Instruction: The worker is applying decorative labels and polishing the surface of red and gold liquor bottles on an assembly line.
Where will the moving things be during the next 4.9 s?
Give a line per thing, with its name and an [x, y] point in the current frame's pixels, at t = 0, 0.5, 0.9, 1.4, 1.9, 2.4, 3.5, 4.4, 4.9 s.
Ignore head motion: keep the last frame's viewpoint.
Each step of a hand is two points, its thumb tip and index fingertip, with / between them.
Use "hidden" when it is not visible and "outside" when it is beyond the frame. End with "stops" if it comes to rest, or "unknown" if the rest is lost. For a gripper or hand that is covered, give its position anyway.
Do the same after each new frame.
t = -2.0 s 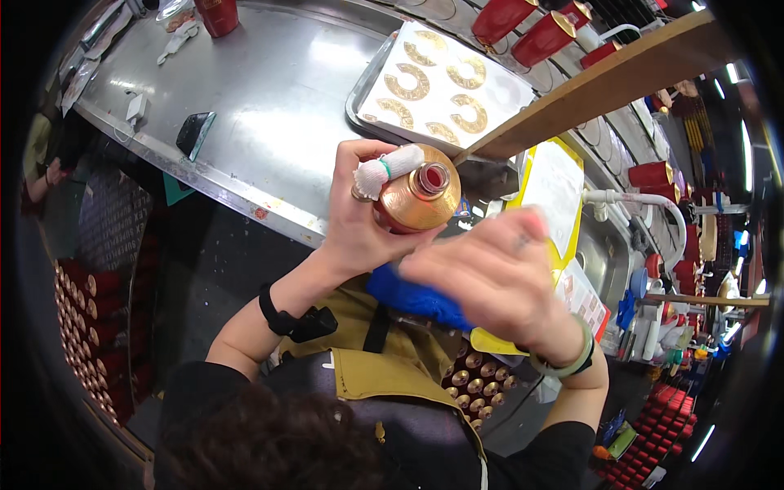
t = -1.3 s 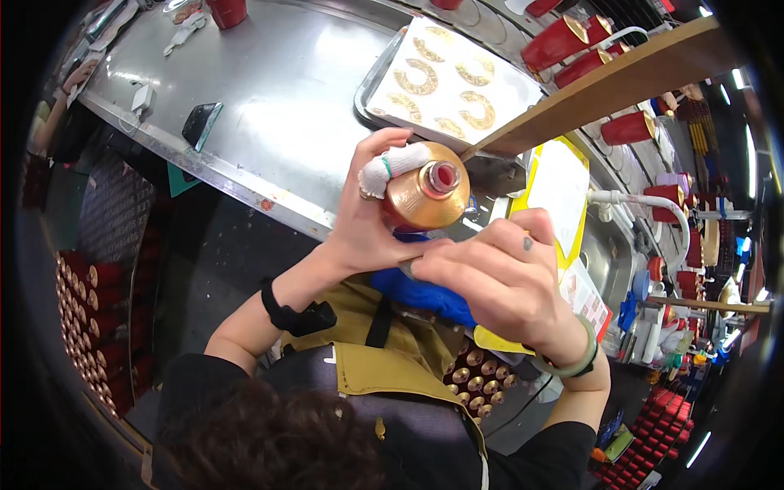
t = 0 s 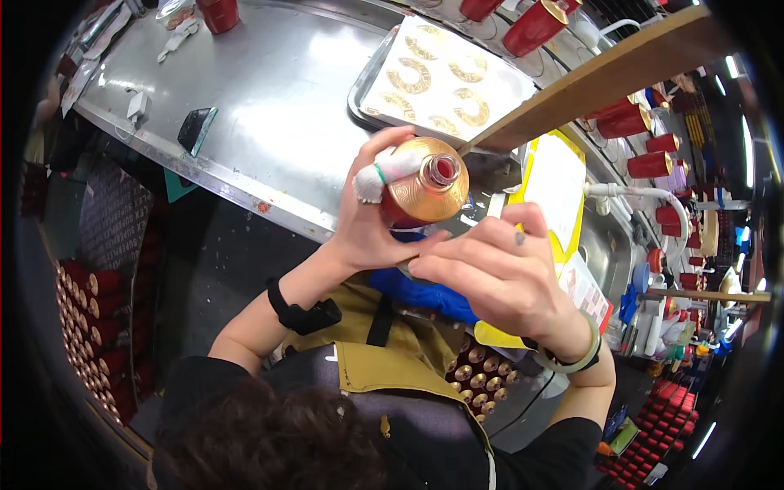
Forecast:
red and gold liquor bottle: [423, 189] [422, 178] [428, 176] [425, 180] [425, 169] [469, 260] [522, 242] [514, 242] [470, 237]
dark green squeegee: [408, 267] [439, 230] [444, 211] [440, 254] [489, 243] [515, 277] [569, 309] [548, 306] [460, 314]
left hand: [440, 230]/[416, 153] [427, 216]/[421, 137] [443, 211]/[428, 138] [439, 221]/[434, 138] [437, 212]/[412, 118] [486, 199]/[496, 213] [490, 166]/[524, 190] [488, 168]/[525, 185] [472, 234]/[459, 199]
right hand: [461, 266]/[436, 250] [464, 255]/[448, 242] [481, 230]/[467, 215] [482, 249]/[468, 245] [500, 253]/[501, 234] [501, 261]/[517, 220] [539, 286]/[568, 256] [517, 287]/[562, 250] [440, 305]/[464, 277]

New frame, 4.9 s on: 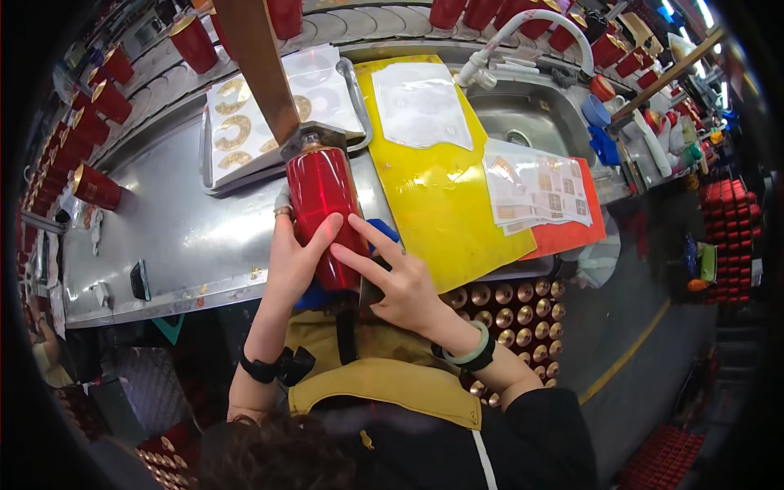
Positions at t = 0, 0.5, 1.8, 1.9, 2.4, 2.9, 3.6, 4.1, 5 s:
dark green squeegee: [371, 284] [435, 141] hidden hidden [703, 246] hidden hidden hidden [472, 83]
white translucent cover sheet: [420, 107] [415, 103] [455, 57] [493, 57] [658, 265] [596, 264] hidden hidden hidden
left hand: [323, 213]/[311, 192] [337, 223]/[306, 185] [343, 226]/[306, 184] [344, 225]/[308, 184] [343, 222]/[312, 187] [345, 223]/[305, 181] [350, 235]/[307, 188] [345, 235]/[305, 195] [357, 234]/[313, 193]
right hand: [357, 288]/[334, 253] [429, 146]/[429, 139] [499, 41]/[504, 41] [544, 41]/[546, 43] [698, 253]/[700, 256] [617, 239]/[620, 240] [518, 119]/[516, 124] [443, 110]/[463, 113] [458, 84]/[461, 81]

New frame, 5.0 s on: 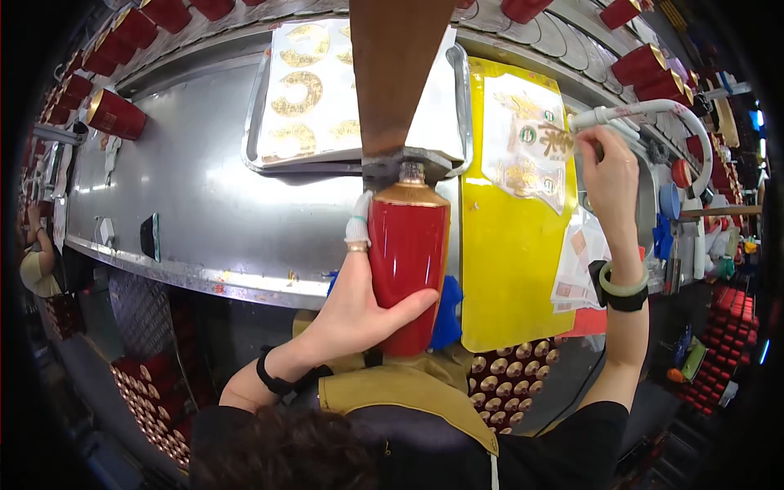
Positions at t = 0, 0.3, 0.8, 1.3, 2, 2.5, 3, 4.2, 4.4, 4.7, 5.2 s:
dark green squeegee: [598, 149] [579, 162] [535, 189] [474, 226] [473, 238] stops
gold lettered decal label: [544, 140] [549, 189] [420, 289] [410, 264] stops
left hand: [433, 297]/[391, 217] [426, 279]/[386, 204] [383, 273]/[374, 197] [422, 320]/[375, 198] [421, 311]/[373, 210] [420, 314]/[370, 209] [410, 297]/[370, 204] [365, 255]/[332, 193] [412, 307]/[372, 213] stops
right hand: [583, 143]/[587, 140] [606, 173]/[600, 163] [442, 230]/[430, 220] [420, 224]/[439, 184] [415, 233]/[438, 186] [416, 235]/[438, 190] [417, 235]/[439, 189] [417, 240]/[438, 191] [416, 238]/[439, 190] [415, 240]/[438, 192] [417, 234]/[439, 186]

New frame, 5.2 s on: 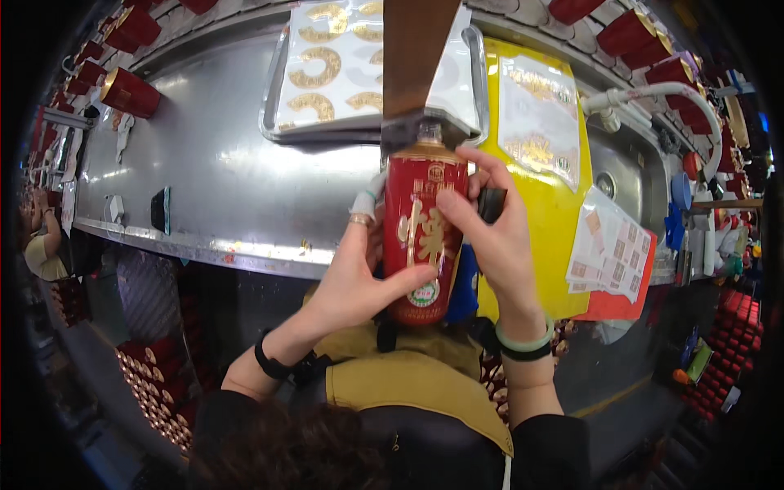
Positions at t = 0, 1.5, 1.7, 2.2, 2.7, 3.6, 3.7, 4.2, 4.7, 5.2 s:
dark green squeegee: [491, 205] [488, 189] [490, 195] [487, 210] [489, 213] [488, 213] [489, 215] [490, 219] [490, 220] [511, 186]
right hand: [435, 199]/[456, 154] [430, 185]/[454, 142] [432, 188]/[455, 142] [429, 211]/[456, 156] [430, 213]/[456, 157] [429, 215]/[456, 158] [430, 216]/[456, 159] [430, 229]/[456, 165] [427, 232]/[456, 168] [509, 203]/[535, 153]

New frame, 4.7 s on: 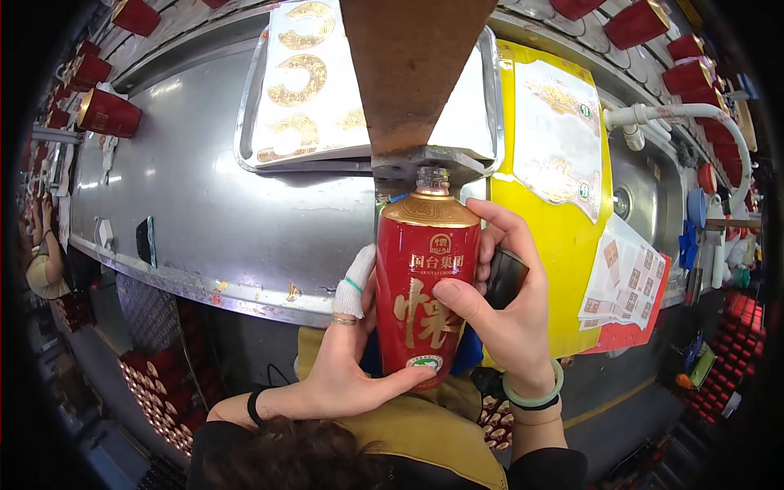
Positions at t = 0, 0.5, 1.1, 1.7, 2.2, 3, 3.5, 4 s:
red and gold liquor bottle: [425, 288] [425, 282] [426, 285] [425, 282] [423, 271] stops
dark green squeegee: [505, 278] [534, 242] [416, 275] [534, 231] [483, 329] [471, 351] [471, 351] [452, 360]
gold lettered decal label: [429, 309] [430, 294] [430, 296] [428, 280] [428, 268] [449, 271] [461, 279] [464, 265]
left hand: [429, 369]/[375, 248] [433, 361]/[379, 242] [431, 353]/[378, 236] [431, 348]/[380, 228] [403, 326]/[377, 241] [416, 341]/[398, 286] [416, 339]/[385, 285] [406, 334]/[378, 286]
right hand: [431, 292]/[467, 210] [530, 261]/[567, 203] [453, 299]/[419, 299] [533, 222]/[543, 202] [488, 319]/[498, 292] [472, 339]/[489, 322] [470, 339]/[490, 322] [440, 349]/[459, 330]

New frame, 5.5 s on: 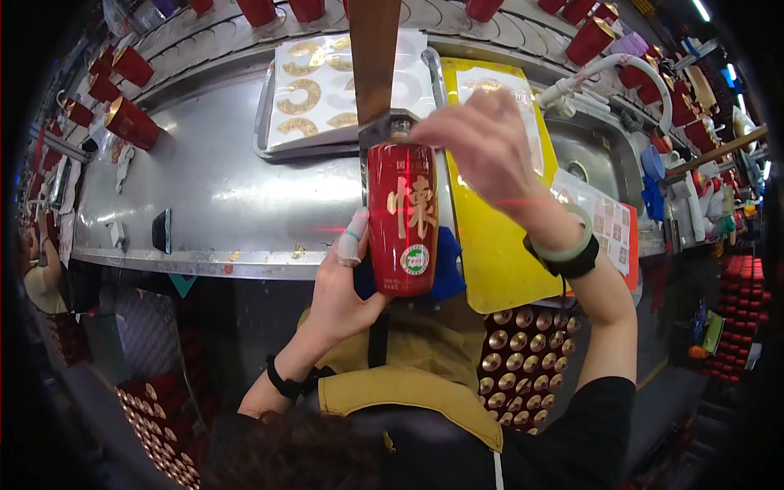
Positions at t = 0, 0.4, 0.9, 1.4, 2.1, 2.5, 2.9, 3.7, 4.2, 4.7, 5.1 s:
dark green squeegee: [410, 138] [417, 193] [411, 180] [405, 168] [420, 256] [430, 286] [401, 330] [422, 225] [454, 247] [471, 242] [446, 182]
gold lettered decal label: [414, 212] [394, 219] [395, 206] [395, 216] [398, 207] [398, 203] [403, 201] [406, 202] [398, 206] stops
left hand: [393, 282]/[363, 213] [389, 284]/[360, 211] [387, 279]/[360, 205] [389, 288]/[359, 216] [394, 277]/[363, 209] [398, 271]/[366, 207] [398, 276]/[377, 220] [394, 277]/[359, 215] [392, 283]/[366, 223] [395, 282]/[422, 268] [399, 285]/[356, 222]
right hand: [428, 155]/[415, 152] [444, 212]/[429, 209] [417, 253]/[396, 242] [418, 218]/[399, 210] [446, 269]/[432, 259] [440, 302]/[426, 299] [435, 315]/[421, 314] [448, 240]/[440, 236] [456, 233]/[466, 216] [472, 238]/[481, 214] [462, 196]/[454, 187]

